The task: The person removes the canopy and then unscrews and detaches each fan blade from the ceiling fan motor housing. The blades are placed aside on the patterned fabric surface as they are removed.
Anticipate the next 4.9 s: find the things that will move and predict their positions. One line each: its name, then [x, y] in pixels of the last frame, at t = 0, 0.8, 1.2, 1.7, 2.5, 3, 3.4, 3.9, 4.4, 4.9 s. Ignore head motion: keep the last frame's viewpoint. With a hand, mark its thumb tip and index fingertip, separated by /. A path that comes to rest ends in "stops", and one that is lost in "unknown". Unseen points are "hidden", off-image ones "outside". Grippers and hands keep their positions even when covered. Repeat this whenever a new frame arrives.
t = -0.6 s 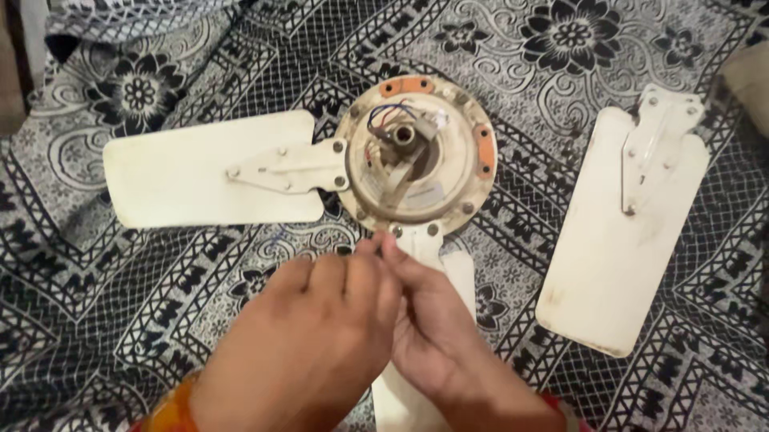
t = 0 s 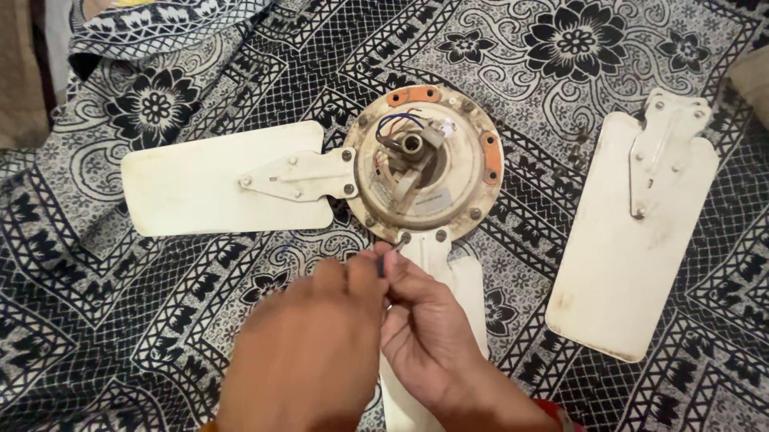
dark blue-handled screwdriver: [381, 266] hidden hidden hidden [380, 251] [378, 257] [378, 253] [379, 250] [375, 250] [380, 272]
left hand: [371, 296]/[348, 281] [367, 289]/[360, 252] [352, 327]/[356, 267] [373, 285]/[356, 250] [374, 296]/[354, 283] [369, 287]/[359, 267] [389, 295]/[372, 287] [364, 294]/[364, 258] [374, 269]/[351, 239] [385, 271]/[362, 270]
right hand: [392, 254]/[378, 250] [395, 255]/[378, 239] [395, 247]/[374, 237] [400, 242]/[380, 239] [395, 246]/[373, 248] [397, 249]/[376, 250] [394, 248]/[374, 246] [393, 252]/[375, 243] [400, 237]/[380, 242] [398, 257]/[375, 255]

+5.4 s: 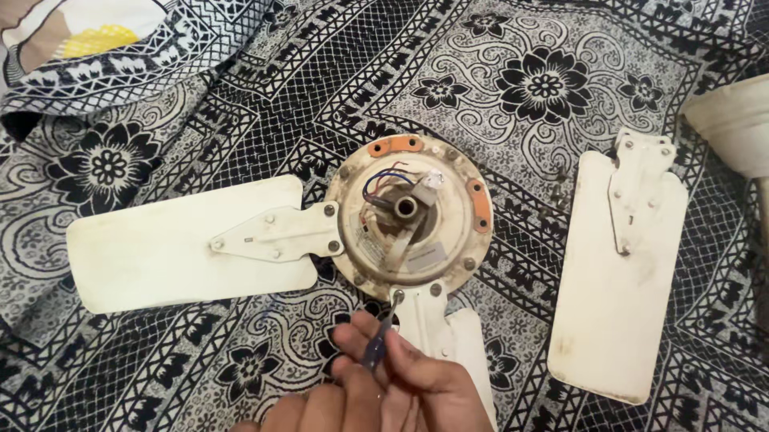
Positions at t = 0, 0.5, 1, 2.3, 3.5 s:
dark blue-handled screwdriver: [376, 346] [370, 342] [374, 343] [376, 354] [363, 379]
left hand: [367, 380]/[349, 386] [372, 372]/[348, 373] [363, 373]/[337, 360] [396, 384]/[369, 374] [406, 376]/[388, 346]
right hand: [399, 338]/[368, 322] [400, 326]/[376, 329] [400, 335]/[367, 316] [400, 329]/[374, 322] [398, 351]/[377, 337]

